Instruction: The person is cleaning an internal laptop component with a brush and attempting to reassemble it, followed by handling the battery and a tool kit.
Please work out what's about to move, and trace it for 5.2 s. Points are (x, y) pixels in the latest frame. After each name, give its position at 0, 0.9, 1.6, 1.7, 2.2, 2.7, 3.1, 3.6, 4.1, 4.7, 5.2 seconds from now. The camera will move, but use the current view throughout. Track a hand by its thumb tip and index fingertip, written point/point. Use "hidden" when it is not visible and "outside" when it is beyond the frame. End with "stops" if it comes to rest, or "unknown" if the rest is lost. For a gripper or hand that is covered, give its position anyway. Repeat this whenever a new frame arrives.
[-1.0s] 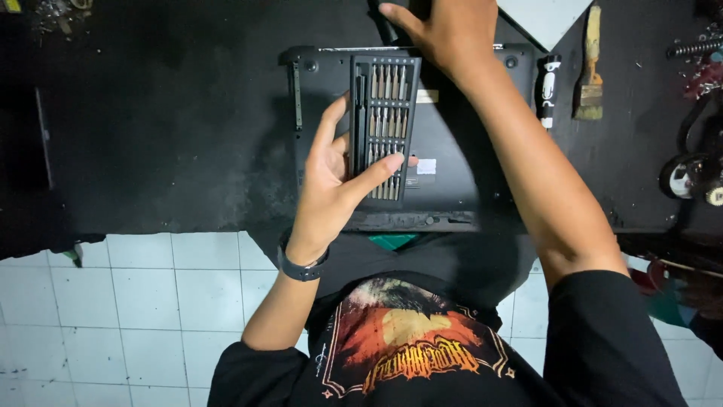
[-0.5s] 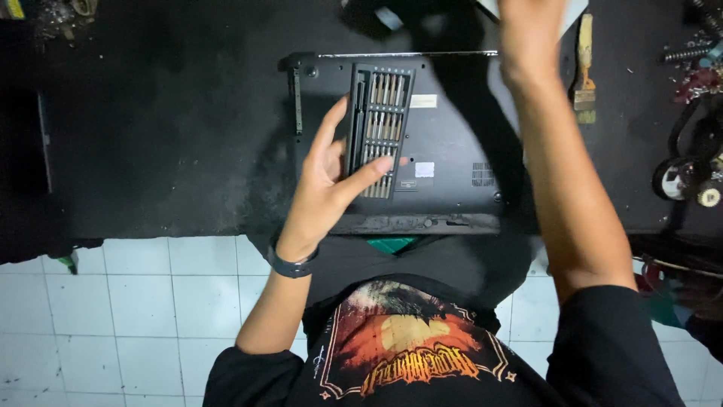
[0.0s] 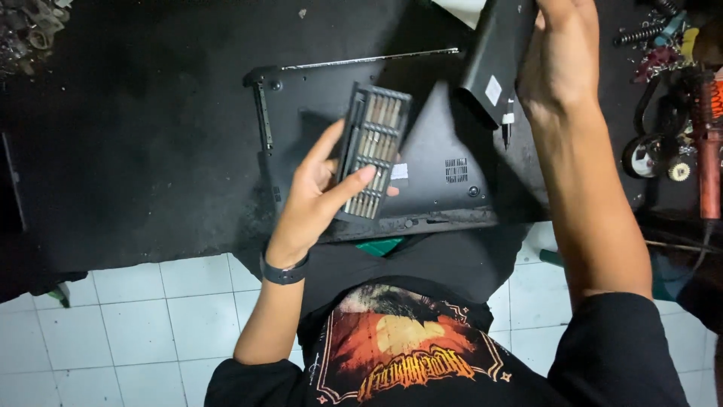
screwdriver bit tray: (372, 151) (392, 169) (365, 168) (369, 168) (357, 102) (342, 87) (319, 120) (360, 161) (372, 178) (388, 197) (386, 193)
dark gray tool kit sleeve: (497, 54) (441, 68) (395, 105) (398, 109) (421, 71) (469, 56) (504, 64) (484, 74) (462, 76) (455, 76) (465, 80)
left hand: (371, 176)/(364, 116) (387, 190)/(377, 123) (280, 112)/(372, 84) (283, 109)/(379, 81) (378, 127)/(358, 133) (299, 125)/(301, 121) (254, 112)/(267, 93) (329, 128)/(353, 113) (346, 156)/(341, 119) (388, 195)/(380, 125) (387, 194)/(374, 152)
right hand: outside outside/(512, 13) (432, 45)/(438, 45) (432, 50)/(435, 53) (475, 39)/(479, 40) (527, 38)/(526, 40) (517, 47)/(497, 38) (490, 35)/(472, 39) (480, 34)/(450, 39) (499, 26)/(490, 36) (517, 8)/outside

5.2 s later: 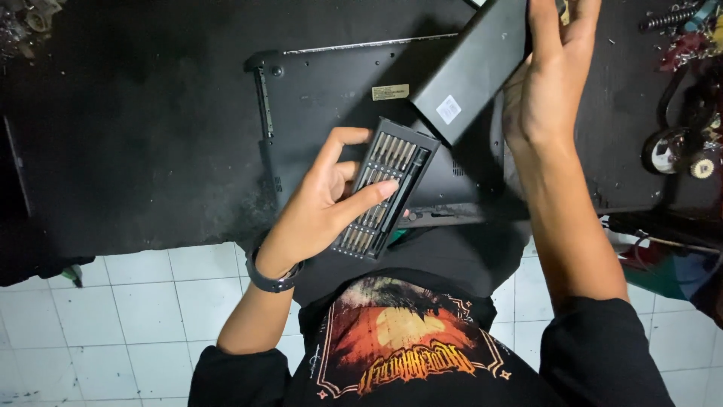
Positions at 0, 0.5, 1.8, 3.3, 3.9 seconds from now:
dark gray tool kit sleeve: (474, 68) (470, 69) (403, 113) outside outside
black and white screwdriver: (520, 70) (520, 70) (520, 70) outside outside
left hand: (388, 189)/(375, 144) (389, 175)/(391, 129) (222, 139)/(285, 38) outside (330, 104)/(293, 55)
right hand: outside outside (456, 95)/(479, 77) outside (538, 9)/outside

